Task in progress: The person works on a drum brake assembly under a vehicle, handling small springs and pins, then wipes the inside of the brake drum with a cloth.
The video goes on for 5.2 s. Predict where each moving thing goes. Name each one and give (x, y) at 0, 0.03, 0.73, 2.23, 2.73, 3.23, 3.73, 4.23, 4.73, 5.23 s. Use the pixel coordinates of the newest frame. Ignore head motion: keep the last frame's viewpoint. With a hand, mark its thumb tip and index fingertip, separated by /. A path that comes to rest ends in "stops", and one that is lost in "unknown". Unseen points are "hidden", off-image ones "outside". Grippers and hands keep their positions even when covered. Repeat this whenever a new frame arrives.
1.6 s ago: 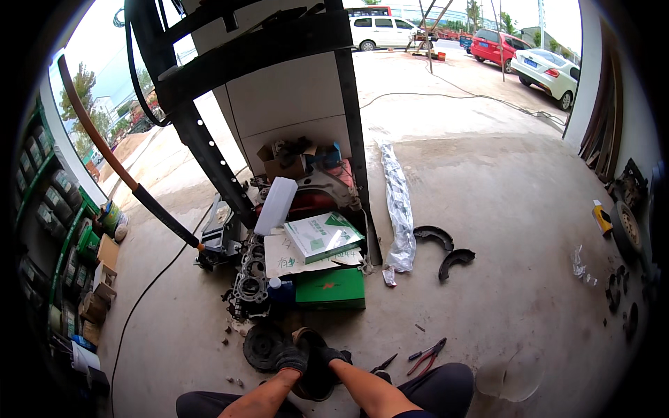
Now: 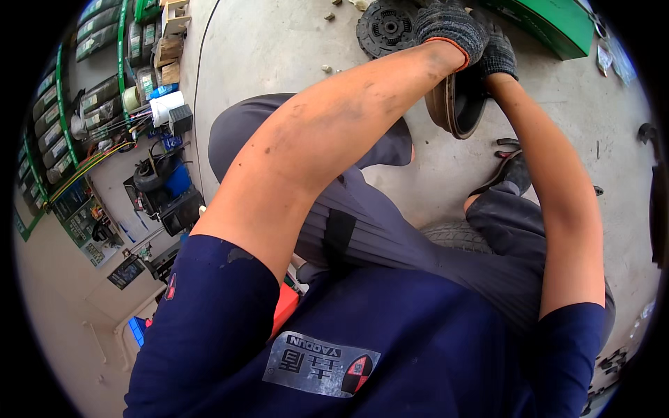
dark dirty cloth rag: (476, 75) (472, 77) (469, 88) (478, 111) (478, 108) (484, 108) (483, 133) (496, 102) (502, 103) (496, 113)
left hand: (477, 21)/(459, 21) (476, 19)/(456, 22) (468, 28)/(443, 13) (469, 18)/(450, 14) (466, 24)/(448, 20) (468, 31)/(453, 23) (466, 28)/(451, 22) (472, 32)/(459, 23) (477, 43)/(456, 24) (480, 37)/(451, 20)
right hand: (462, 46)/(470, 22) (455, 47)/(462, 21) (472, 56)/(478, 53) (481, 87)/(490, 78) (455, 87)/(461, 76) (462, 125)/(454, 112) (455, 157)/(458, 156) (460, 111)/(466, 116) (466, 99)/(467, 87) (459, 112)/(459, 105)

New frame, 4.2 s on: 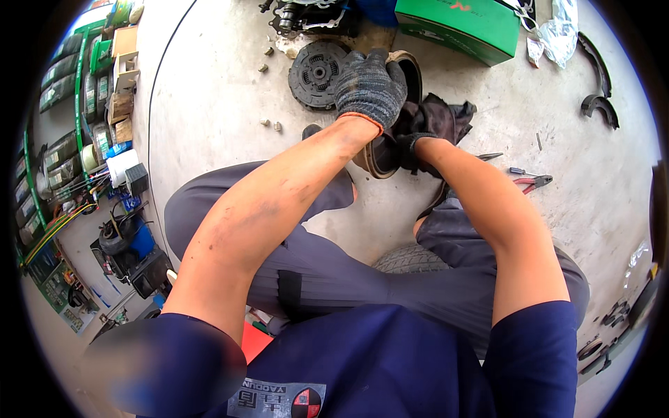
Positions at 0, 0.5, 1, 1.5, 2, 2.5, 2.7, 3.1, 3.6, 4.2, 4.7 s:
dark dirty cloth rag: (431, 123) (437, 123) (433, 134) (418, 133) (403, 165) (401, 121) (402, 115) (392, 136) (387, 156) (440, 108) (428, 115)
left hand: (395, 66)/(382, 58) (399, 76)/(379, 61) (403, 68)/(375, 56) (401, 61)/(377, 54) (408, 63)/(381, 55) (401, 64)/(398, 55) (400, 62)/(392, 56) (405, 56)/(390, 53) (410, 56)/(394, 53) (420, 72)/(386, 50) (395, 70)/(367, 52)
right hand: (396, 141)/(403, 144) (400, 128)/(401, 116) (396, 141)/(396, 134) (399, 104)/(403, 113) (383, 149)/(379, 142) (411, 69)/(402, 61) (396, 82)/(386, 73) (381, 136)/(377, 134) (378, 138)/(376, 131) (465, 84)/(464, 81) (380, 121)/(395, 101)

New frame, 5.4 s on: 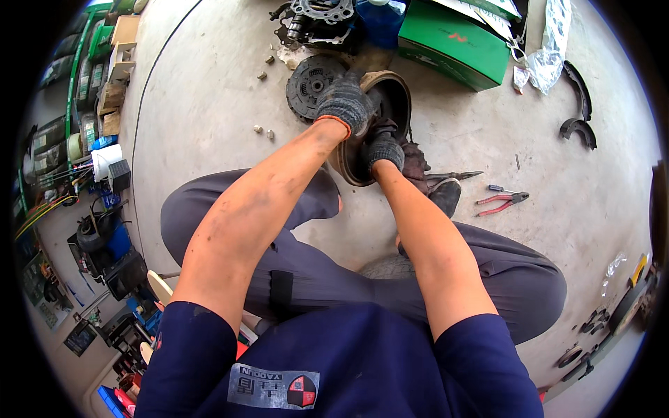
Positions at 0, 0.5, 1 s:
round metal brake drum: (370, 129) (355, 133) (352, 155)
dark dirty cloth rag: (408, 157) (465, 136) (410, 139)
left hand: (382, 90)/(366, 70) (332, 108)/(321, 91) (316, 156)/(312, 154)
right hand: (368, 137)/(384, 124) (451, 114)/(453, 106) (402, 127)/(408, 130)

